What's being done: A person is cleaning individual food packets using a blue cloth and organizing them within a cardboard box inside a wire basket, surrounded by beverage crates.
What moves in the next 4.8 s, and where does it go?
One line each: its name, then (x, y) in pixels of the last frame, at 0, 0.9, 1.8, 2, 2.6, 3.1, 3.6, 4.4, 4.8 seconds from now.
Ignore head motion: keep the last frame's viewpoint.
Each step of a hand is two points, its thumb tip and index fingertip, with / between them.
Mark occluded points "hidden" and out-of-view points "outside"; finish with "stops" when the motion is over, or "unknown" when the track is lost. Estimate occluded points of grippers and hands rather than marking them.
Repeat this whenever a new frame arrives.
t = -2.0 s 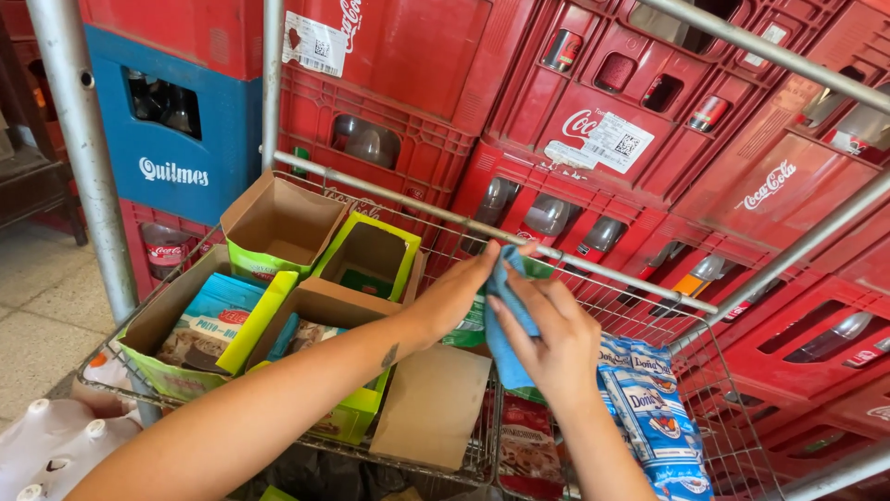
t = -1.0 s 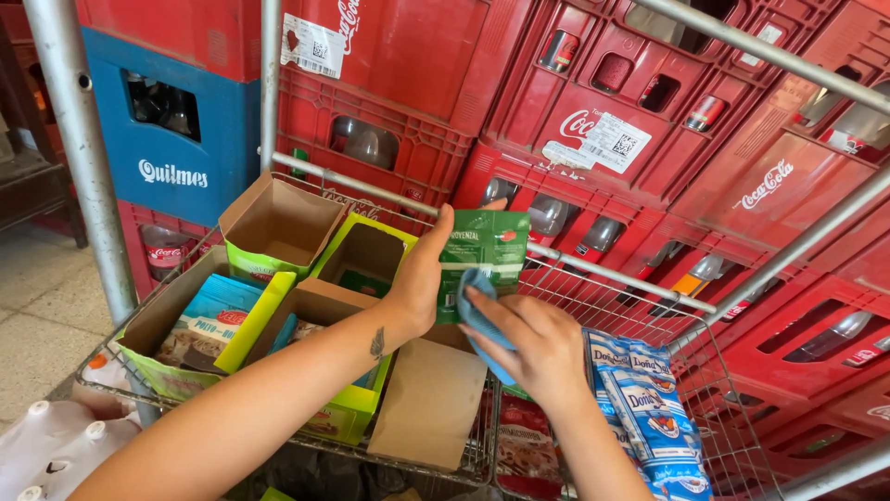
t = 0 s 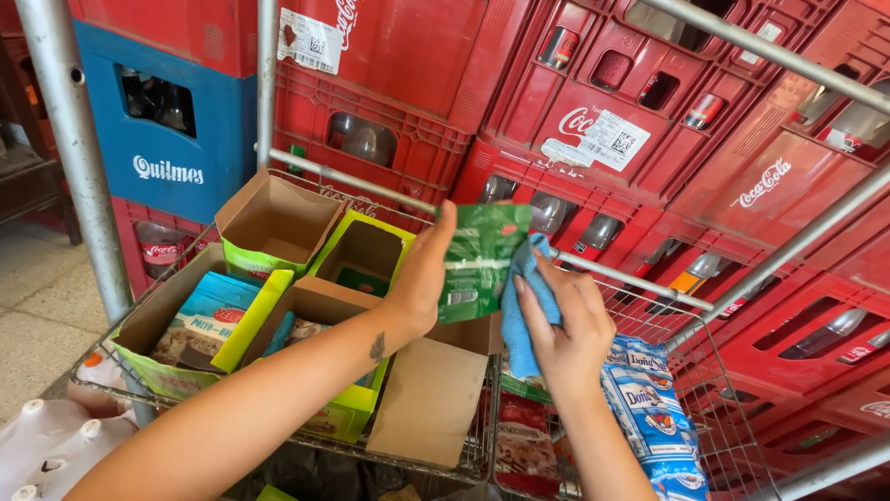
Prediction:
blue cloth: (524, 309) (512, 327) (499, 344) (539, 335) (551, 368) (543, 337) (545, 332) (586, 358) (615, 379)
green Provenzal seasoning packet: (480, 260) (480, 323) (472, 247) (478, 252) (505, 320) (493, 310) (513, 285) (541, 262) (559, 314)
left hand: (448, 205)/(488, 225) (503, 268)/(540, 298) (431, 192)/(438, 201) (438, 199)/(474, 208) (504, 255)/(524, 272) (512, 265)/(507, 257) (514, 292)/(520, 279) (490, 242)/(507, 235) (480, 242)/(492, 238)
right hand: (521, 279)/(538, 256) (507, 305)/(512, 280) (474, 324)/(478, 306) (530, 301)/(537, 300) (521, 292)/(537, 237) (537, 285)/(537, 275) (532, 280)/(543, 267) (549, 277)/(550, 280) (574, 324)/(582, 328)

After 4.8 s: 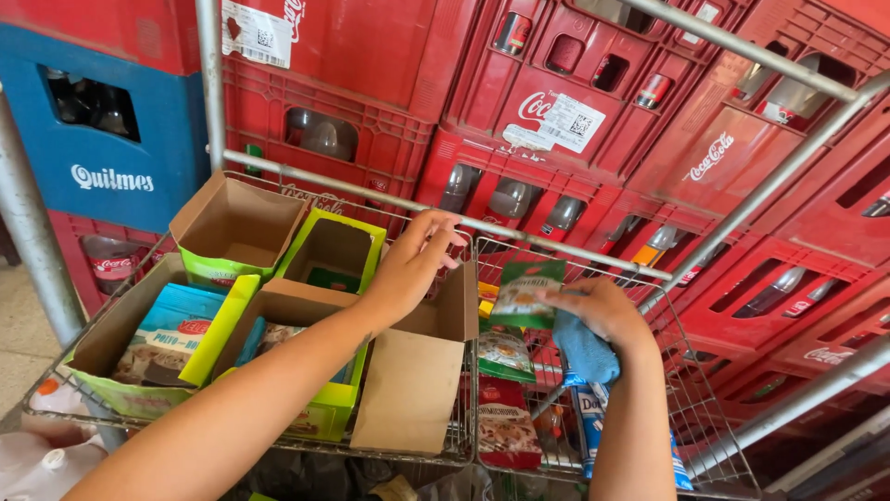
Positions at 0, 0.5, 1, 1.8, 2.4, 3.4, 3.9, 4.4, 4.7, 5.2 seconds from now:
blue cloth: (584, 351) (578, 378) (563, 377) (572, 320) (491, 337) (499, 338) stops
green Provenzal seasoning packet: (527, 294) (509, 347) (506, 350) (506, 365) stops
left hand: (446, 229)/(458, 225) (453, 234)/(470, 229) (459, 243)/(474, 237) (453, 239)/(468, 247) (420, 206)/(422, 201) (330, 288)/(329, 278) (304, 301)/(304, 293) (299, 318)/(301, 311) (334, 277)/(333, 273) (335, 273)/(334, 272)
right hand: (543, 302)/(551, 305) (516, 340)/(530, 358) (501, 352)/(525, 358) (563, 261)/(573, 268) (462, 311)/(465, 304) (470, 303)/(471, 303) stops

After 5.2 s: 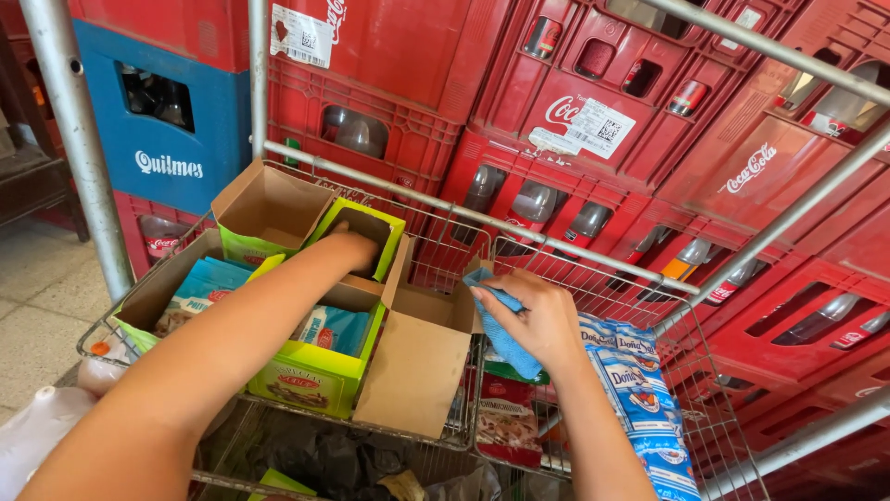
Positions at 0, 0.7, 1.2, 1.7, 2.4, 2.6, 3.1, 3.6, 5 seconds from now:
blue cloth: (503, 328) (508, 326) (516, 341) (513, 343) (521, 335) (517, 331) (526, 284) (513, 253) (525, 271)
green Provenzal seasoning packet: hidden (371, 256) (491, 291) (471, 272) (498, 252) (486, 247) (456, 238) (453, 243) (463, 264)
left hand: (356, 262)/(356, 261) (400, 210)/(383, 196) (521, 282)/(495, 262) (481, 211)/(476, 218) (470, 241)/(514, 237) (447, 216)/(496, 243) (441, 194)/(460, 217) (437, 199)/(457, 226) (465, 219)/(472, 258)
right hand: (478, 292)/(479, 291) (485, 289)/(486, 286) (492, 297)/(507, 292) (494, 285)/(515, 316) (528, 263)/(517, 289) (519, 264)/(507, 285) (530, 254)/(533, 243) (503, 257)/(512, 231) (521, 255)/(528, 235)

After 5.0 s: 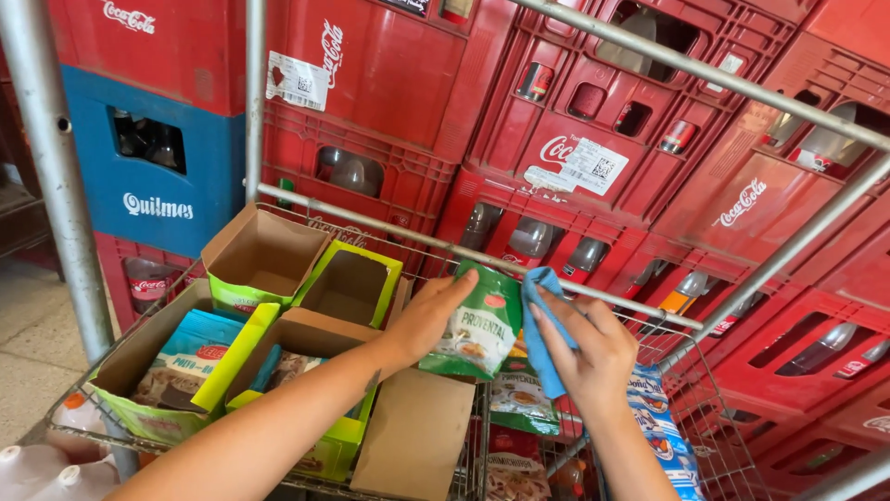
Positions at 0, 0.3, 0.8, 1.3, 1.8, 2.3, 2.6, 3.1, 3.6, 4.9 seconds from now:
blue cloth: (542, 331) (472, 357) (516, 343) (510, 355) (519, 350) (524, 344) (519, 346) (472, 351) (489, 352) (544, 325)
green Provenzal seasoning packet: (476, 324) (480, 316) (474, 331) (473, 354) (472, 304) (472, 308) (475, 336) (469, 295) (492, 314) (482, 310)
left hand: (475, 275)/(483, 315) (469, 265)/(487, 309) (469, 277)/(505, 311) (479, 294)/(511, 323) (450, 263)/(488, 290) (457, 262)/(491, 298) (475, 293)/(509, 326) (436, 245)/(479, 273) (477, 277)/(519, 253) (451, 260)/(520, 261)
right hand: (537, 313)/(544, 292) (461, 369)/(463, 350) (513, 340)/(508, 323) (502, 338)/(499, 321) (508, 321)/(511, 303) (518, 328)/(517, 312) (504, 330)/(509, 306) (460, 369)/(461, 344) (473, 354)/(481, 327) (541, 302)/(547, 284)

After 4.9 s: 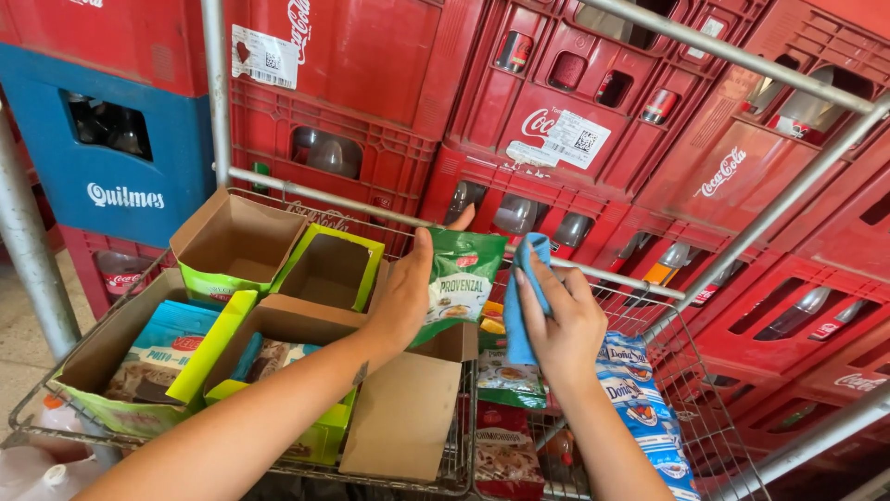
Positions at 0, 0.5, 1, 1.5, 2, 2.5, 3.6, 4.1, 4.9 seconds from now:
blue cloth: (524, 299) (479, 322) (442, 332) (503, 309) (502, 310) (472, 328) (472, 323) (489, 314) (495, 319)
green Provenzal seasoning packet: (458, 285) (453, 283) (451, 274) (431, 265) (460, 288) (454, 279) (438, 267) (436, 266) (461, 320)
left hand: (422, 234)/(496, 233) (431, 227)/(487, 229) (405, 220)/(460, 209) (375, 191)/(455, 222) (444, 236)/(516, 258) (424, 236)/(481, 211) (390, 202)/(445, 191) (391, 191)/(455, 206) (458, 259)/(498, 298)
right hand: (520, 276)/(526, 258) (475, 313)/(475, 288) (436, 345)/(427, 324) (497, 298)/(497, 276) (501, 290)/(510, 268) (461, 322)/(469, 297) (461, 310)/(465, 291) (480, 315)/(481, 292) (486, 306)/(485, 283)

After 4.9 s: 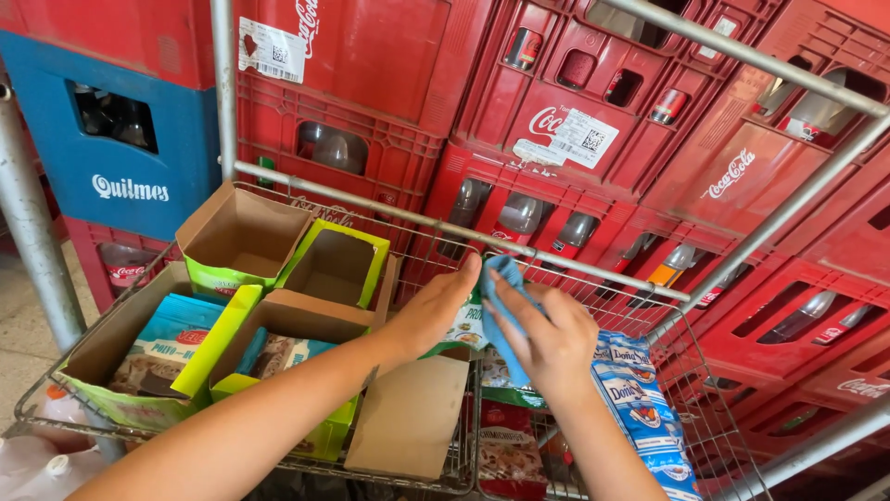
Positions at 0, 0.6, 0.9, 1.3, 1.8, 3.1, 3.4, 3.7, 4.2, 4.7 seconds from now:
blue cloth: (503, 317) (467, 321) (471, 328) (513, 312) (529, 327) (489, 294) (480, 310) (515, 315) (525, 309) (478, 324)
green Provenzal seasoning packet: (469, 317) (462, 272) (479, 287) (467, 287) (453, 261) (468, 263) (457, 258) (473, 275) (477, 286) (472, 273)
left hand: (468, 257)/(506, 296) (426, 221)/(471, 255) (457, 254)/(499, 303) (451, 242)/(492, 272) (418, 201)/(471, 207) (472, 255)/(468, 238) (433, 245)/(460, 256) (462, 245)/(494, 256) (452, 243)/(490, 251) (430, 244)/(459, 246)
right hand: (494, 304)/(494, 281) (460, 332)/(454, 315) (464, 331)/(453, 311) (505, 296)/(506, 277) (520, 296)/(518, 291) (462, 324)/(478, 307) (454, 326)/(477, 310) (495, 305)/(508, 284) (523, 279)/(529, 255) (472, 310)/(470, 284)

